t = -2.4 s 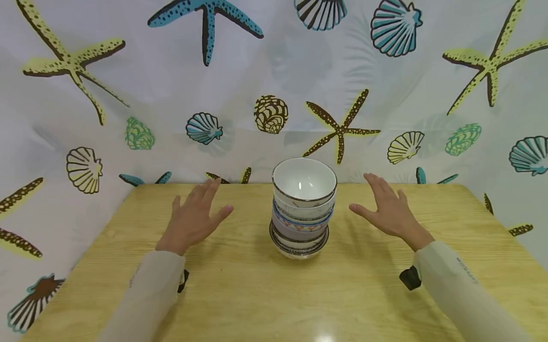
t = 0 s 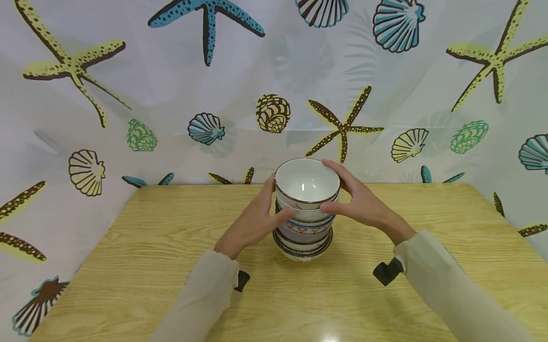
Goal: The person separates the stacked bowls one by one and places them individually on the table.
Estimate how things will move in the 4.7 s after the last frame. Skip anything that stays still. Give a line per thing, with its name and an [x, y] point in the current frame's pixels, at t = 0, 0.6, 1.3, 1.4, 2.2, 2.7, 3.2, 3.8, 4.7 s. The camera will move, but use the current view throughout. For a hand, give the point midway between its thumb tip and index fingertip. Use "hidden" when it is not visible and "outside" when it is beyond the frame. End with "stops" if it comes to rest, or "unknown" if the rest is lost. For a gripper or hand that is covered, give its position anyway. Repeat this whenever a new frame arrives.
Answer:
white bowl with brown rim: [307, 184] [308, 184] [308, 184] [308, 184] [315, 173] [327, 165] [335, 162] [362, 163] [376, 190]
right hand: [302, 179] [296, 182] [296, 180] [296, 180] [304, 170] [314, 164] [322, 162] [347, 164] [359, 187]

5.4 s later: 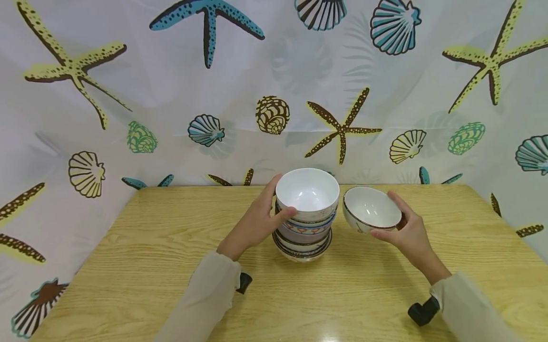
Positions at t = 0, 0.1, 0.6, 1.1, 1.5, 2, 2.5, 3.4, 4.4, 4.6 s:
white bowl with brown rim: [372, 210] [372, 212] [370, 218] [369, 223] [369, 228] [368, 233] [362, 235] [367, 236] [364, 240] [364, 240]
right hand: [355, 206] [355, 207] [354, 213] [353, 217] [352, 219] [351, 223] [347, 226] [350, 228] [344, 210] [337, 205]

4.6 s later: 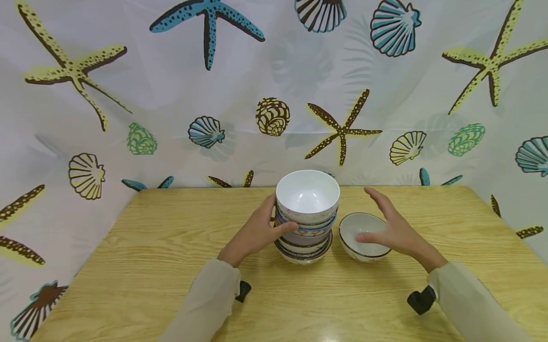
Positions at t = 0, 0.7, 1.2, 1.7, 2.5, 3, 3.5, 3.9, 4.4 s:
white bowl with pale pattern: [307, 197] [307, 197] [307, 197] [307, 196] [307, 196] [308, 195] [311, 188] [318, 184] [329, 180]
right hand: [337, 207] [319, 195] [305, 191] [298, 191] [296, 193] [297, 191] [300, 186] [306, 181] [318, 179]

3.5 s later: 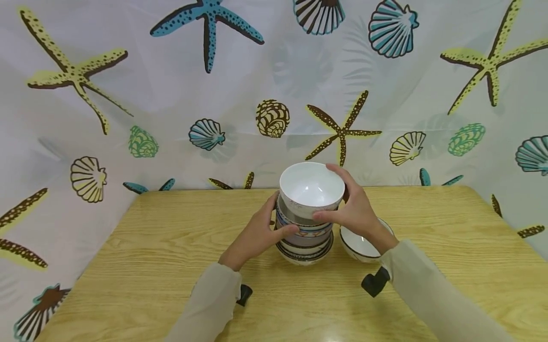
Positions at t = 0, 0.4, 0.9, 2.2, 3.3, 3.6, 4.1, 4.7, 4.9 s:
white bowl with pale pattern: [312, 189] [318, 185] [329, 181] [375, 185] [412, 205] [418, 211] [425, 219] [427, 228] [426, 230]
right hand: [300, 187] [306, 182] [318, 180] [358, 184] [390, 202] [396, 208] [403, 214] [405, 220] [404, 222]

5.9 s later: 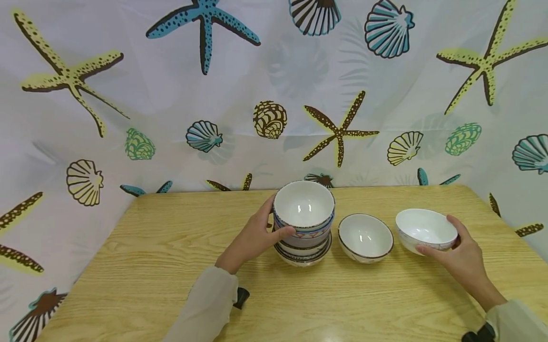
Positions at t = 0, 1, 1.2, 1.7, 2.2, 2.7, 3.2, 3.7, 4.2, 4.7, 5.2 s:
right hand: [404, 223] [403, 223] [403, 224] [404, 224] [405, 229] [402, 232] [404, 224] [400, 214] [379, 202] [353, 195] [326, 195]

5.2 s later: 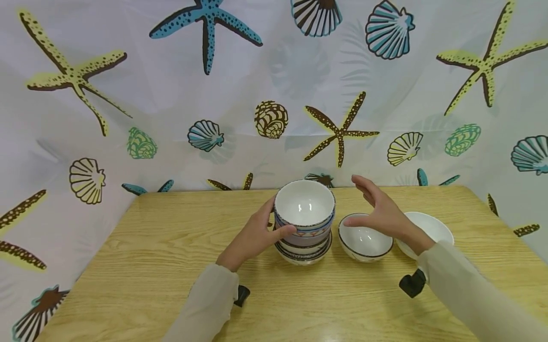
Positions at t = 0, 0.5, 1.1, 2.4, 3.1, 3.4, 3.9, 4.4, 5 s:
white bowl with dark speckled rim: [305, 205] [305, 205] [305, 205] [305, 205] [306, 204] [308, 199] [319, 194] [330, 188] [368, 185]
right hand: [327, 194] [306, 195] [295, 199] [293, 199] [293, 197] [297, 194] [307, 189] [318, 184] [352, 181]

